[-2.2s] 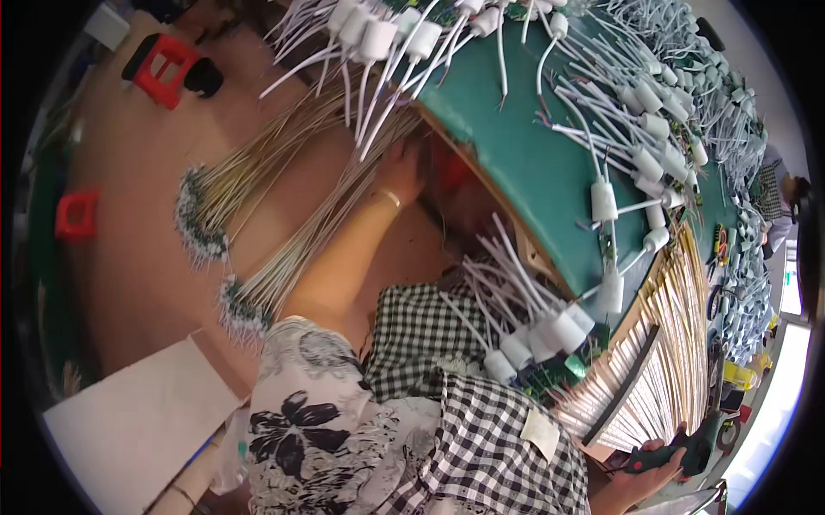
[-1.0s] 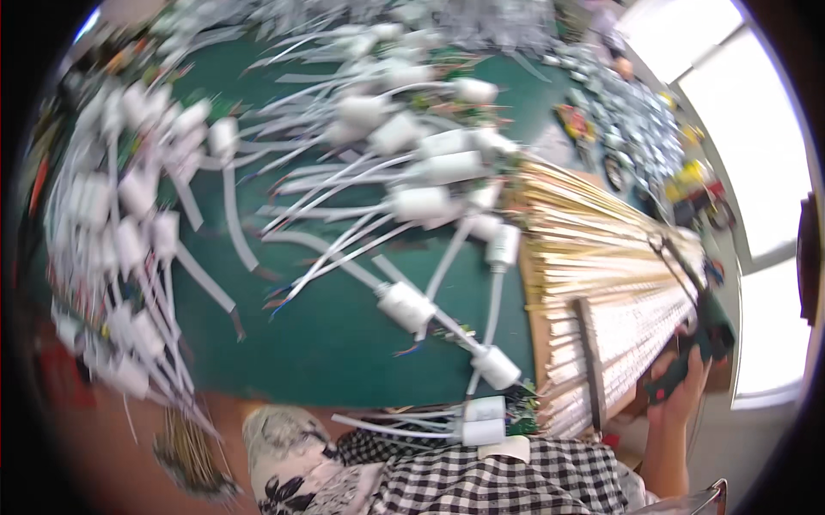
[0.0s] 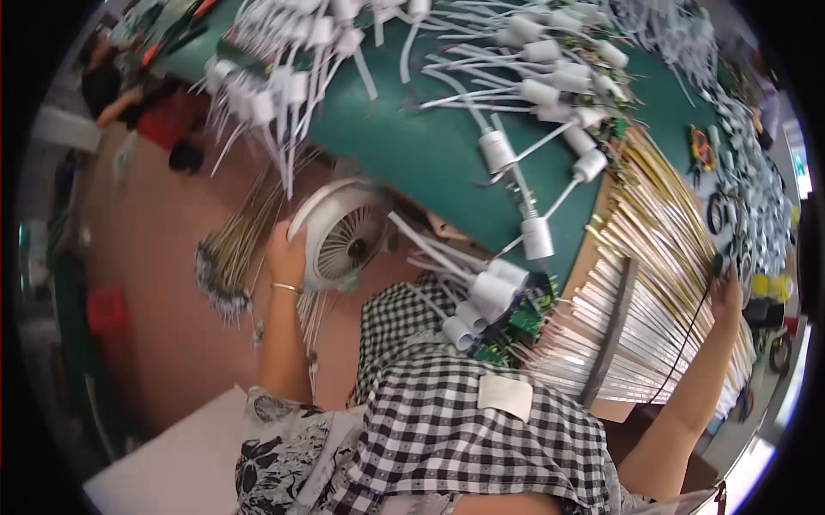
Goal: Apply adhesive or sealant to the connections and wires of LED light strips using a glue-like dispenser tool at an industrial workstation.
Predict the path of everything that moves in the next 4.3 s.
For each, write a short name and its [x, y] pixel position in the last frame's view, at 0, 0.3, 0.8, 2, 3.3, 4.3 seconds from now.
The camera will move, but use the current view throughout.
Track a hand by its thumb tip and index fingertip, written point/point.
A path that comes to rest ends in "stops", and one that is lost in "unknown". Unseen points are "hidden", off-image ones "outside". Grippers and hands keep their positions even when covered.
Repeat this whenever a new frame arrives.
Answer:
white and blue desk fan: [343, 236] [291, 279] [224, 289] [408, 9] outside outside
green soldering gun: [719, 268] [717, 258] [717, 258] [717, 258] [717, 258] [761, 330]
left hand: [301, 226]/[292, 223] [235, 280]/[231, 264] [124, 330]/[126, 311] outside [506, 188]/[554, 201] [448, 234]/[466, 221]
right hand: [731, 261]/[723, 261] [737, 205]/[737, 204] [465, 100]/[446, 60] [451, 234]/[427, 185] [729, 277]/[716, 276] [758, 318]/[761, 322]

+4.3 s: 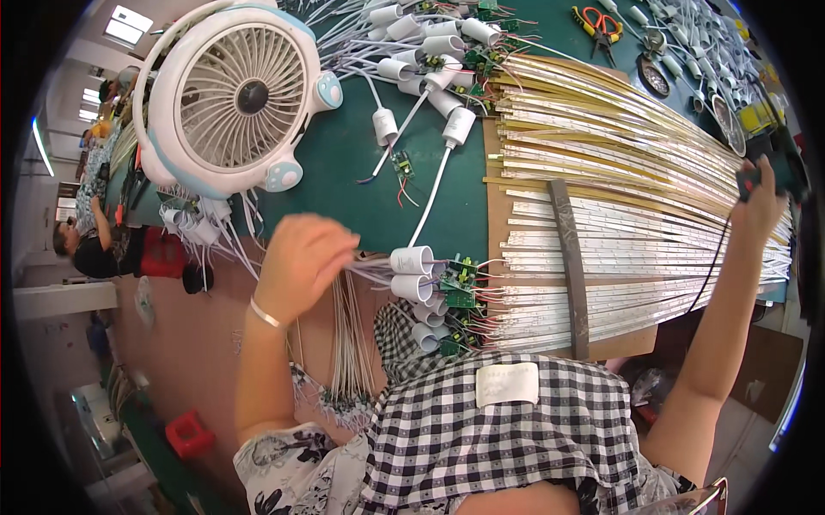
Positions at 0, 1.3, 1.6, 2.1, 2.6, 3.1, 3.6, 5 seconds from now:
green soldering gun: [771, 170] [692, 311] [622, 257] [567, 240] [555, 248] [558, 244] [615, 259] [606, 364]
white end cap with cable and circuit board: [384, 126] [433, 228] [454, 220] [465, 226] [462, 223] [439, 237] hidden hidden
left hand: [349, 260]/[354, 243] [504, 275]/[504, 274] [507, 283]/[506, 279] [512, 288]/[510, 284] [507, 292]/[511, 286] [498, 289]/[515, 280] [373, 217]/[386, 201] unknown
right hand: [761, 158]/[767, 160] [637, 342]/[649, 306] [573, 308]/[572, 284] [529, 291]/[536, 269] [526, 293]/[533, 272] [529, 285]/[536, 268] [561, 298]/[565, 285] [579, 377]/[577, 353]

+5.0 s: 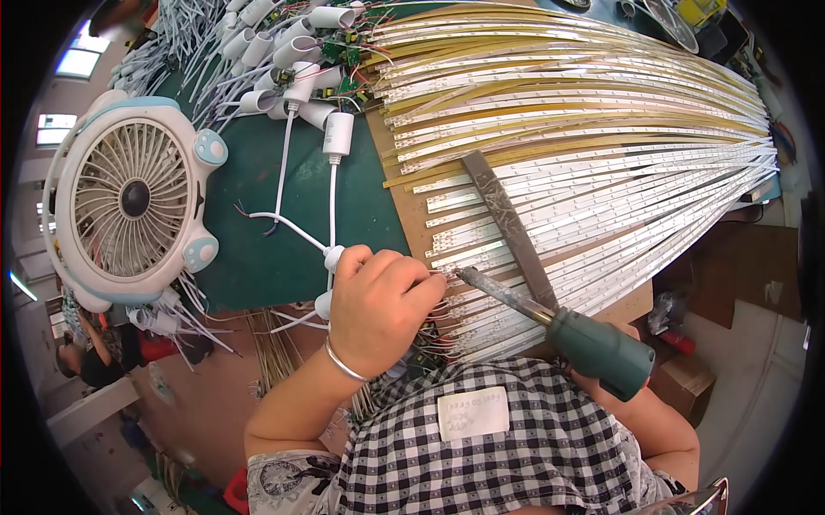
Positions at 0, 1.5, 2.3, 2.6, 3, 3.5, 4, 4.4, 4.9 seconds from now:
right hand: [569, 372]/[559, 347] [578, 369]/[565, 344] [573, 373]/[571, 332] [576, 371]/[568, 344] [575, 373]/[568, 344] [574, 367]/[567, 337] [564, 370]/[557, 346] stops

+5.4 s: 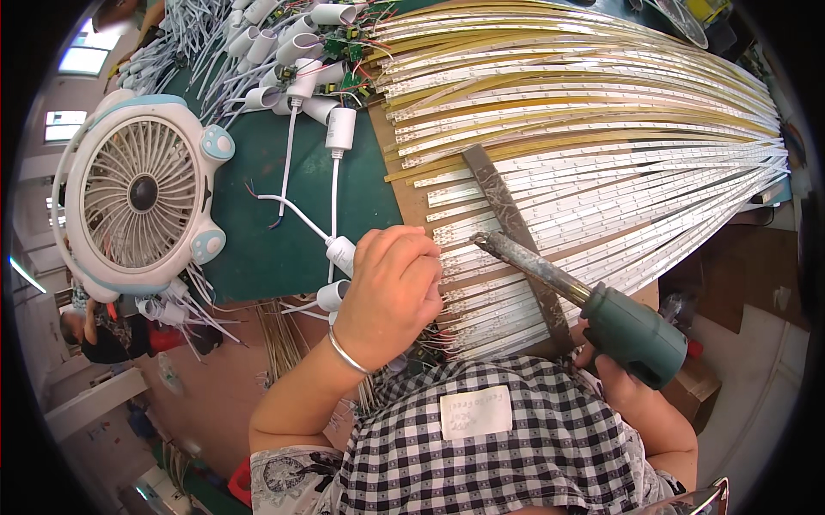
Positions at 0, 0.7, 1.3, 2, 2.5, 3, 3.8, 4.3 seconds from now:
green soldering gun: [632, 335] [656, 313] [580, 211] [550, 216] [554, 215] [553, 216] [545, 214] [538, 207]
left hand: [423, 282]/[433, 276] [422, 282]/[432, 276] [428, 285]/[433, 277] [431, 305]/[437, 296] [431, 279]/[435, 276] [428, 281]/[435, 275] [437, 278]/[442, 274] [442, 272]/[443, 271]
right hand: [588, 360]/[587, 327] [618, 345]/[613, 287] [555, 268]/[530, 198] [516, 275]/[506, 210] [521, 273]/[509, 209] [517, 268]/[508, 212] [513, 266]/[503, 211] [504, 262]/[500, 206]

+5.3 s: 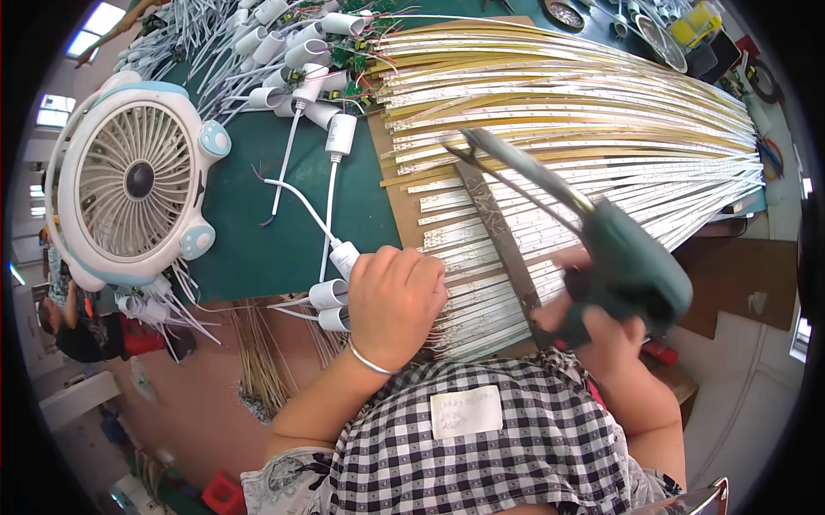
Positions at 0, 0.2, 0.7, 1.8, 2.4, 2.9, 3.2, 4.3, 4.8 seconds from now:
green soldering gun: [632, 264] [606, 358] [592, 356] [651, 207] [640, 204] [635, 207] stops
white end cap with cable and circuit board: [344, 257] [349, 258] [348, 258] [345, 256] [359, 271] [353, 314] hidden hidden hidden
left hand: [431, 278]/[437, 274] [432, 280]/[439, 276] [432, 279]/[437, 277] [432, 277]/[439, 273] [379, 280]/[376, 257] [379, 321]/[369, 308] [380, 310]/[375, 308] [369, 284]/[414, 275] [402, 293]/[413, 277]
right hand: [568, 308]/[552, 255] [575, 368]/[570, 340] [555, 376]/[563, 337] [650, 228]/[626, 181] [640, 222]/[617, 178] [632, 230]/[609, 185] [635, 232]/[610, 186] [627, 234]/[614, 190] [622, 235]/[611, 191]

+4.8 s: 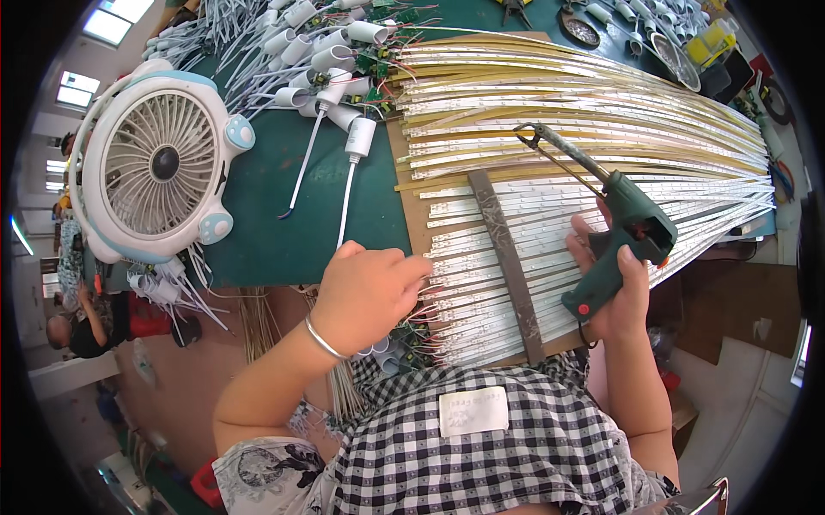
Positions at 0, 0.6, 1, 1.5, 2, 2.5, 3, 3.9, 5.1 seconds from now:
green soldering gun: [637, 220] [636, 225] [656, 235] [686, 251] [680, 252] [669, 271] [631, 346] [591, 357] [561, 365]
white end cap with cable and circuit board: [360, 136] [360, 136] [360, 136] [330, 180] [324, 201] [317, 226] [310, 253] [320, 239] [323, 235]
left hand: [407, 292]/[419, 278] [410, 308]/[426, 296] [391, 289]/[412, 281] [307, 202]/[315, 171] [327, 203]/[315, 178] [343, 193]/[337, 183] [402, 259]/[400, 259] [412, 261]/[410, 262] [415, 259]/[411, 257]
right hand: [623, 246]/[615, 204] [619, 257]/[615, 207] [643, 260]/[638, 210] [671, 275]/[664, 222] [665, 281]/[655, 223] [651, 304]/[637, 244] [606, 383]/[596, 330] [555, 385]/[551, 343] [521, 381]/[521, 351]

